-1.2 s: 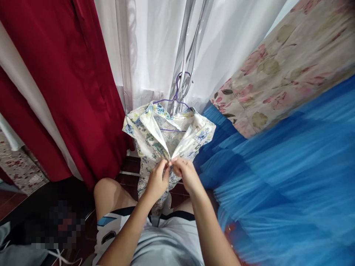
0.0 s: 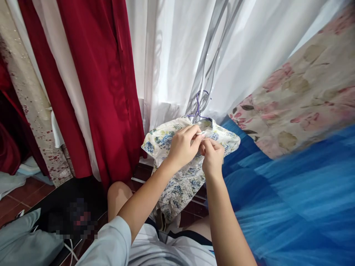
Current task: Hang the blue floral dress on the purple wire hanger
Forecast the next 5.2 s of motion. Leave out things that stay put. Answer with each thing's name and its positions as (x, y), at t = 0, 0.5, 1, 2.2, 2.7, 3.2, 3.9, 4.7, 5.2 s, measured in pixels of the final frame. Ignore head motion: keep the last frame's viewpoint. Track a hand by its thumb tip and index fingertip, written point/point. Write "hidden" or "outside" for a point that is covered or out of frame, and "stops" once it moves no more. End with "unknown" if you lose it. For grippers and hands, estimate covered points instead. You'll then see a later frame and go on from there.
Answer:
blue floral dress: (182, 177) (173, 171) (179, 182) (207, 205) (197, 180) (189, 179) (196, 178) (175, 162) (184, 163)
left hand: (204, 137)/(203, 142) (143, 122)/(144, 128) (157, 156)/(157, 157) (198, 192)/(190, 198) (189, 167)/(183, 173) (182, 170)/(178, 176) (171, 166)/(170, 170) (160, 119)/(163, 119) (159, 129)/(163, 130)
right hand: (203, 141)/(203, 151) (192, 167)/(189, 174) (187, 179)/(185, 187) unknown

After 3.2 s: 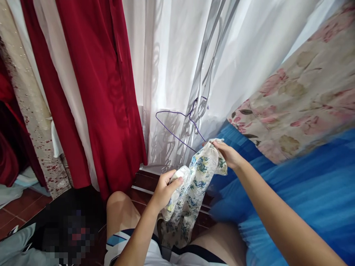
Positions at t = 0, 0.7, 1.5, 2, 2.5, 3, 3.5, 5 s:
blue floral dress: (191, 188) (198, 187) (176, 169) (184, 171) (184, 168) (185, 172) (182, 170) (190, 177)
purple wire hanger: (186, 129) (186, 129) (186, 129) (186, 129) (186, 129) (186, 129) (186, 129) (193, 123)
left hand: (183, 179)/(180, 185) (172, 174)/(171, 177) (160, 126)/(163, 125) (159, 135)/(163, 136) (158, 127)/(161, 128) (153, 126)/(155, 127) (148, 125)/(147, 126) (160, 127)/(159, 132)

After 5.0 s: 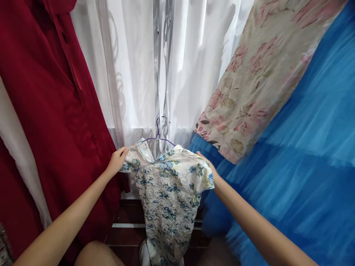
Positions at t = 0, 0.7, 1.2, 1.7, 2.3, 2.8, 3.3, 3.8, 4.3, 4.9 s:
blue floral dress: (168, 198) (126, 211) (125, 216) (156, 202) (163, 203) (162, 202) (167, 204) (169, 201) (166, 201) (172, 209)
purple wire hanger: (159, 141) (105, 159) (169, 167) (167, 138) (169, 148) stops

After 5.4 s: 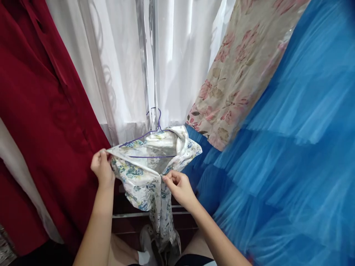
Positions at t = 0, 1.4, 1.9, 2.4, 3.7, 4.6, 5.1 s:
blue floral dress: (155, 183) (188, 243) (175, 233) (175, 228) (189, 226) (161, 200) (145, 181)
right hand: (163, 176)/(169, 184) (195, 237)/(180, 219) (197, 238)/(194, 237) (207, 206)/(204, 202) (190, 179)/(194, 184) (185, 157)/(178, 149) (176, 162)/(171, 162)

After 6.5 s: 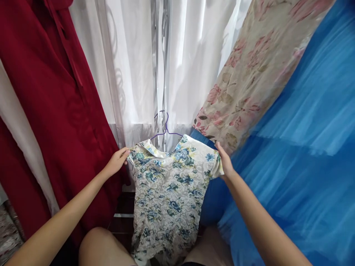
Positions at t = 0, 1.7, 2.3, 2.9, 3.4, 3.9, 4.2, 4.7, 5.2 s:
blue floral dress: (169, 192) hidden hidden (151, 200) (152, 200) (153, 193) (150, 193) (150, 186) (153, 188)
purple wire hanger: (167, 135) hidden hidden (151, 145) (147, 139) stops

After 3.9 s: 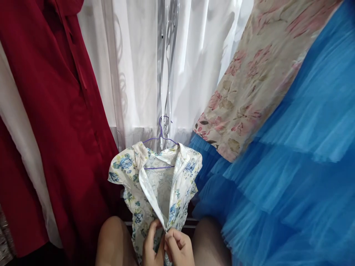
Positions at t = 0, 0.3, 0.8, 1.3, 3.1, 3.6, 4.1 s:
blue floral dress: (156, 199) (154, 200) (155, 192) (159, 195) (190, 234) (159, 201) (158, 186)
left hand: (164, 233)/(161, 223) (165, 233)/(167, 240) (162, 219)/(163, 220) (160, 151)/(163, 154) (177, 238)/(180, 222) (130, 193)/(127, 192) (114, 158)/(122, 155)
right hand: (165, 232)/(168, 251) (173, 211)/(168, 228) (167, 146)/(163, 150) (166, 153)/(163, 162) (192, 212)/(197, 217) (179, 148)/(178, 147) (175, 151)/(170, 145)

